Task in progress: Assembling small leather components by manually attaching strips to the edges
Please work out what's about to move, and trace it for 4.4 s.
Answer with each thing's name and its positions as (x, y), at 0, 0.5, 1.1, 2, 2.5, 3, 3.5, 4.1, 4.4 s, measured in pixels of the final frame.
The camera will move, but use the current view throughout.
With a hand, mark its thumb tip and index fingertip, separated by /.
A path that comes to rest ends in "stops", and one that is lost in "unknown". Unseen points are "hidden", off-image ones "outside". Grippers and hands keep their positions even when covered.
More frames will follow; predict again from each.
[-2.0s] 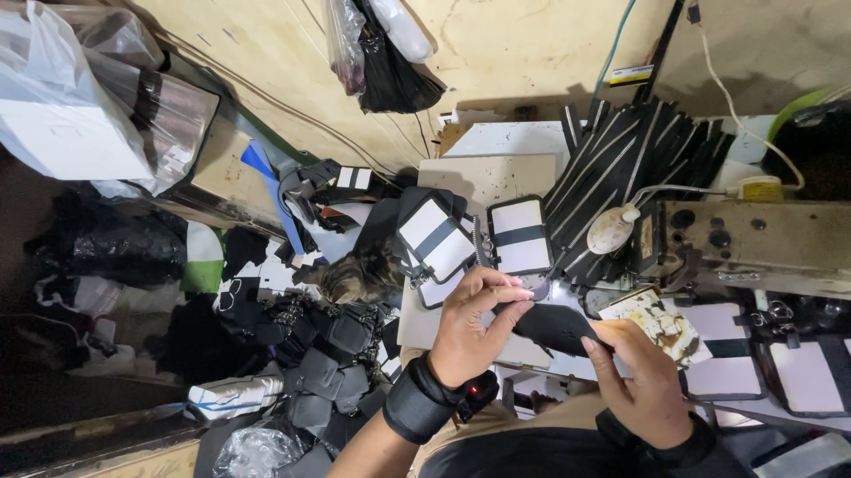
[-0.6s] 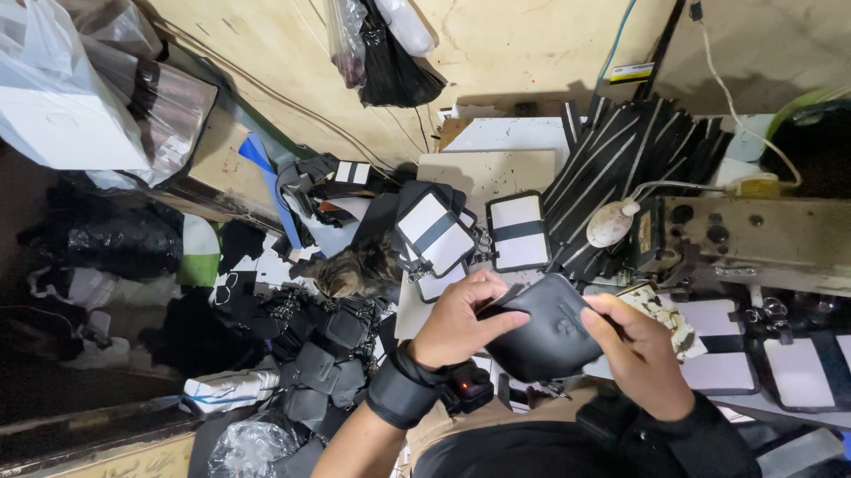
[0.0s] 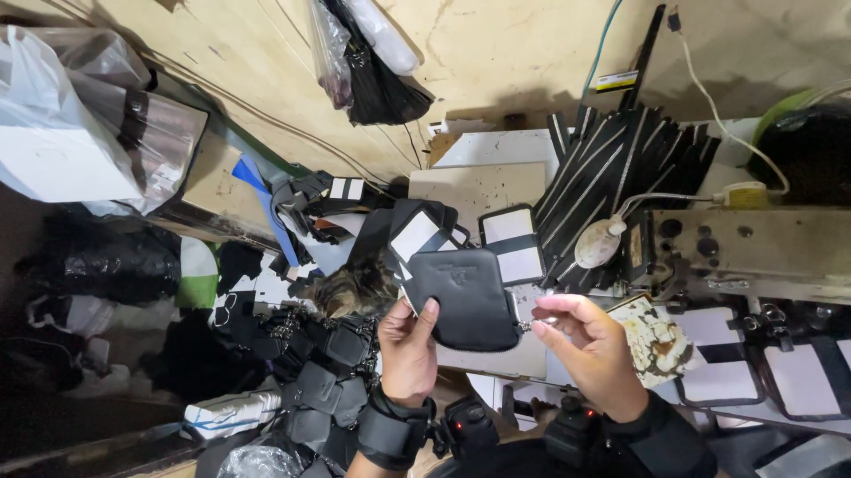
black leather pouch: (461, 300) (480, 312) (482, 312) (497, 316) (497, 318) (524, 358) (511, 373) (503, 380) (496, 369)
black zipper strip: hidden hidden hidden hidden hidden hidden (513, 331) (527, 344) (528, 340)
left hand: (433, 304)/(430, 278) (454, 315)/(456, 307) (454, 313)/(454, 296) (463, 315)/(464, 311) (464, 319)/(463, 320) (484, 351)/(483, 341) (482, 367)/(467, 365) (469, 374)/(463, 370) (468, 364)/(463, 359)
right hand: (538, 330)/(539, 304) (537, 330)/(540, 315) (539, 327)/(544, 312) (544, 326)/(553, 311) (548, 331)/(551, 315) (539, 357)/(520, 318) (558, 332)/(549, 342) (583, 341)/(576, 343) (580, 339)/(573, 340)

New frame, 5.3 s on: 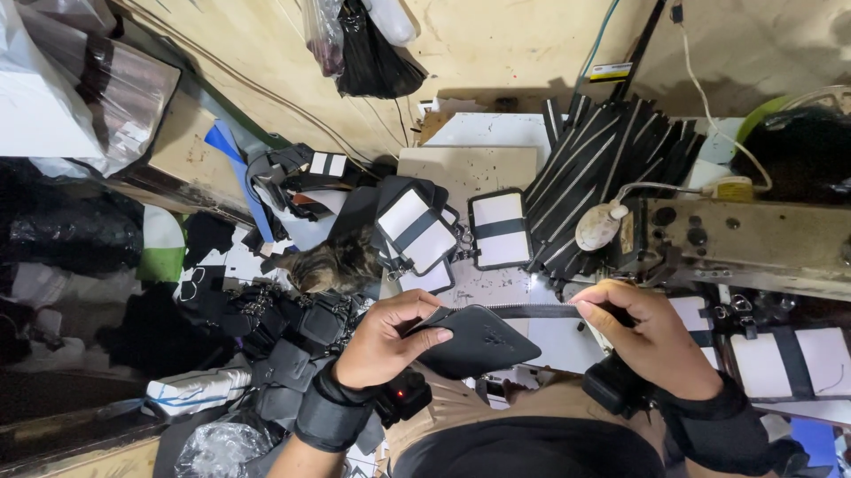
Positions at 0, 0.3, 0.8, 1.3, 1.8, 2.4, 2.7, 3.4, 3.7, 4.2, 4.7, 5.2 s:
black leather pouch: (476, 341) (474, 342) (467, 336) (465, 334) (485, 346) (499, 359) (491, 366) (502, 367) (503, 368) (504, 373) (504, 392) (507, 416)
black zipper strip: (539, 311) (538, 313) (527, 314) (528, 315) (531, 326) (513, 318) (528, 298) (514, 322) (520, 330) (508, 324) (512, 329) (519, 361)
left hand: (448, 335)/(447, 322) (445, 335)/(447, 322) (444, 334)/(441, 323) (442, 335)/(440, 318) (461, 345)/(460, 337) (481, 357)/(477, 345) (474, 357)/(469, 344) (487, 353)/(476, 357) (489, 355)/(484, 350) (490, 362)/(477, 365) (498, 371)/(479, 380) (507, 389)/(479, 404)
right hand: (583, 310)/(577, 312) (581, 311)/(573, 313) (570, 317)/(572, 321) (565, 316)/(573, 331) (545, 334)/(535, 310) (534, 318)/(533, 338) (551, 306)/(537, 311) (535, 332)/(524, 331) (527, 340)/(524, 343) (531, 323)/(528, 339) (531, 337)/(528, 353) (532, 369)/(528, 374)

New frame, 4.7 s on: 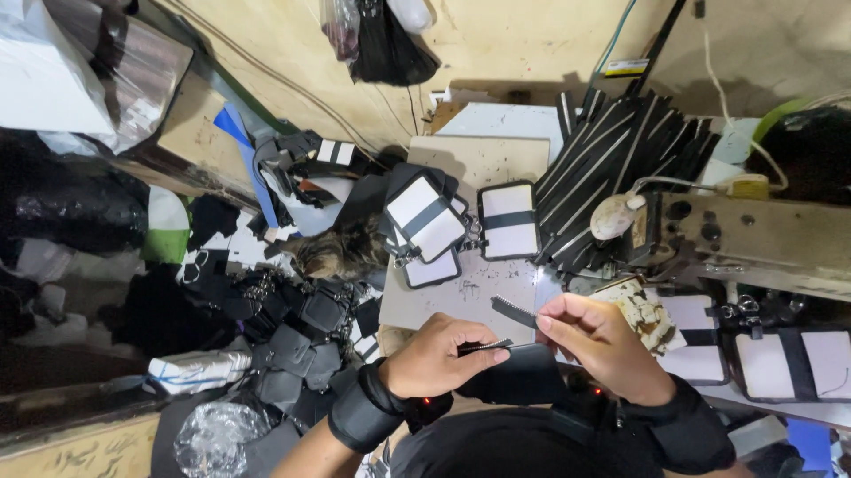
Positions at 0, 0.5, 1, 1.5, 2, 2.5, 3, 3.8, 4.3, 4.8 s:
black leather pouch: (513, 376) (514, 401) (509, 404) (501, 348) (506, 357) (508, 359) (507, 362) (500, 410) (509, 415) (513, 402)
black zipper strip: (521, 315) (526, 349) (524, 354) (535, 364) (522, 382) (523, 377) (522, 376) (524, 362) (524, 359) (520, 345)
left hand: (508, 354)/(487, 363) (514, 375)/(485, 389) (490, 387)/(496, 384) (485, 375)/(496, 356) (490, 374)/(496, 362) (486, 364)/(489, 365) (488, 367)/(493, 365) (493, 394)/(505, 372) (507, 388)/(515, 381) (512, 372)/(515, 366)
right hand: (540, 323)/(536, 339) (539, 356)/(534, 362) (537, 362)/(532, 362) (554, 377)/(545, 358) (548, 382)/(535, 369) (541, 378)/(532, 371) (537, 373)/(533, 372) (543, 369)/(534, 370) (538, 366)/(531, 371) (532, 351)/(534, 368)

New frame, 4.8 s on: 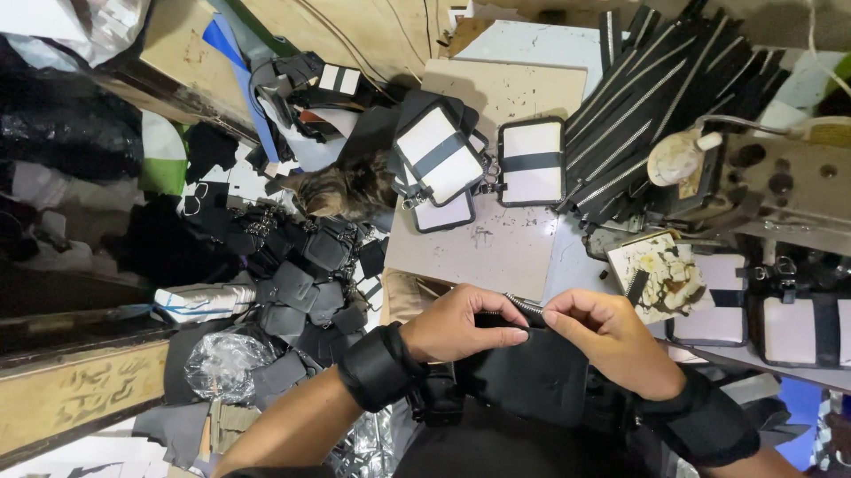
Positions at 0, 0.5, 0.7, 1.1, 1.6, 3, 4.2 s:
black leather pouch: (524, 368) (527, 369) (530, 369) (531, 372) (531, 372) (532, 370) (520, 346)
left hand: (525, 337)/(528, 330) (525, 334)/(525, 324) (527, 335)/(521, 297) (528, 332)/(535, 311) (528, 332)/(535, 319) (528, 334)/(536, 323) (513, 310)/(518, 301)
right hand: (547, 315)/(547, 332) (544, 311)/(544, 330) (545, 315)/(543, 327) (541, 317)/(540, 331) (540, 320)/(542, 336) (539, 319)/(541, 339) (561, 293)/(568, 316)

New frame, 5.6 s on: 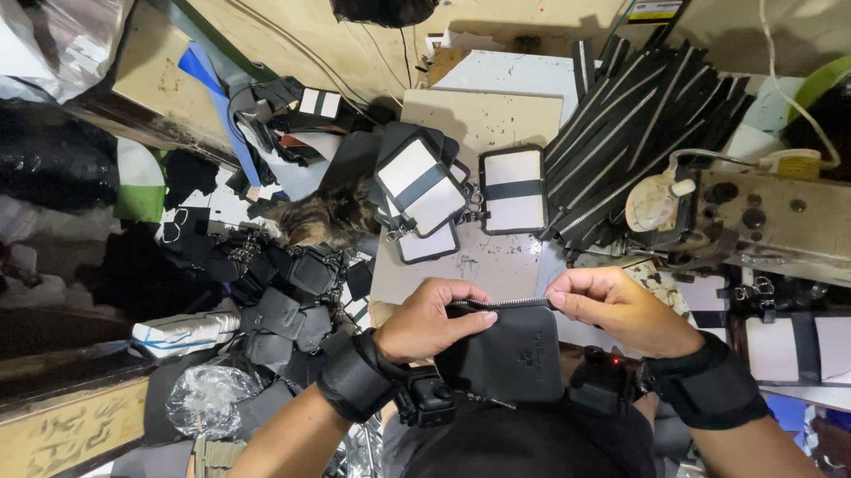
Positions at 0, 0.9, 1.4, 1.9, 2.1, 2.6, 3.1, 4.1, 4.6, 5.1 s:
black leather pouch: (501, 353) (501, 367) (509, 366) (512, 366) (511, 365) (508, 327) (518, 332) (520, 332) (520, 347) (524, 346)
black zipper strip: (521, 304) (523, 316) (522, 313) (520, 320) (519, 319) (498, 280) (497, 287) (502, 287) (507, 306) (515, 301)
left hand: (492, 316)/(498, 305) (491, 328)/(499, 317) (500, 324)/(508, 315) (504, 334)/(511, 320) (505, 334)/(513, 320) (486, 302)/(482, 290) (480, 304)/(484, 290) (479, 305)/(473, 300) (510, 332)/(506, 296) (518, 325)/(512, 303)
right hand: (545, 296)/(560, 319) (543, 322)/(546, 334) (538, 318)/(539, 328) (523, 323)/(522, 333) (524, 327)/(519, 331) (538, 310)/(537, 293) (546, 321)/(534, 312) (547, 330)/(549, 303) (543, 338)/(538, 319) (546, 338)/(542, 320)

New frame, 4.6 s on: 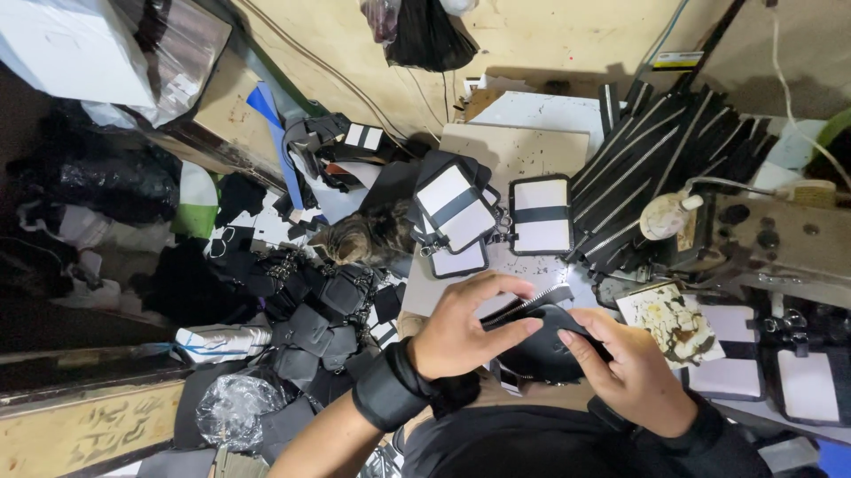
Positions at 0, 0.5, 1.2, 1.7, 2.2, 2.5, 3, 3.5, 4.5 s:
black zipper strip: (535, 303) (542, 300) (546, 305) (545, 299) (546, 294) (540, 297) (540, 290) (537, 298) (548, 315)
left hand: (536, 325)/(534, 294) (544, 321)/(539, 302) (533, 332)/(527, 329) (524, 333)/(521, 325) (522, 327)/(521, 318) (524, 326)/(519, 330) (539, 313)/(532, 303) (538, 316)/(535, 303) (545, 322)/(539, 317)
right hand: (566, 341)/(562, 324) (569, 341)/(566, 326) (580, 333)/(574, 314) (584, 330)/(578, 307) (582, 329)/(578, 304) (576, 334)/(573, 307) (568, 336)/(565, 306) (561, 340)/(558, 320) (595, 322)/(589, 313)

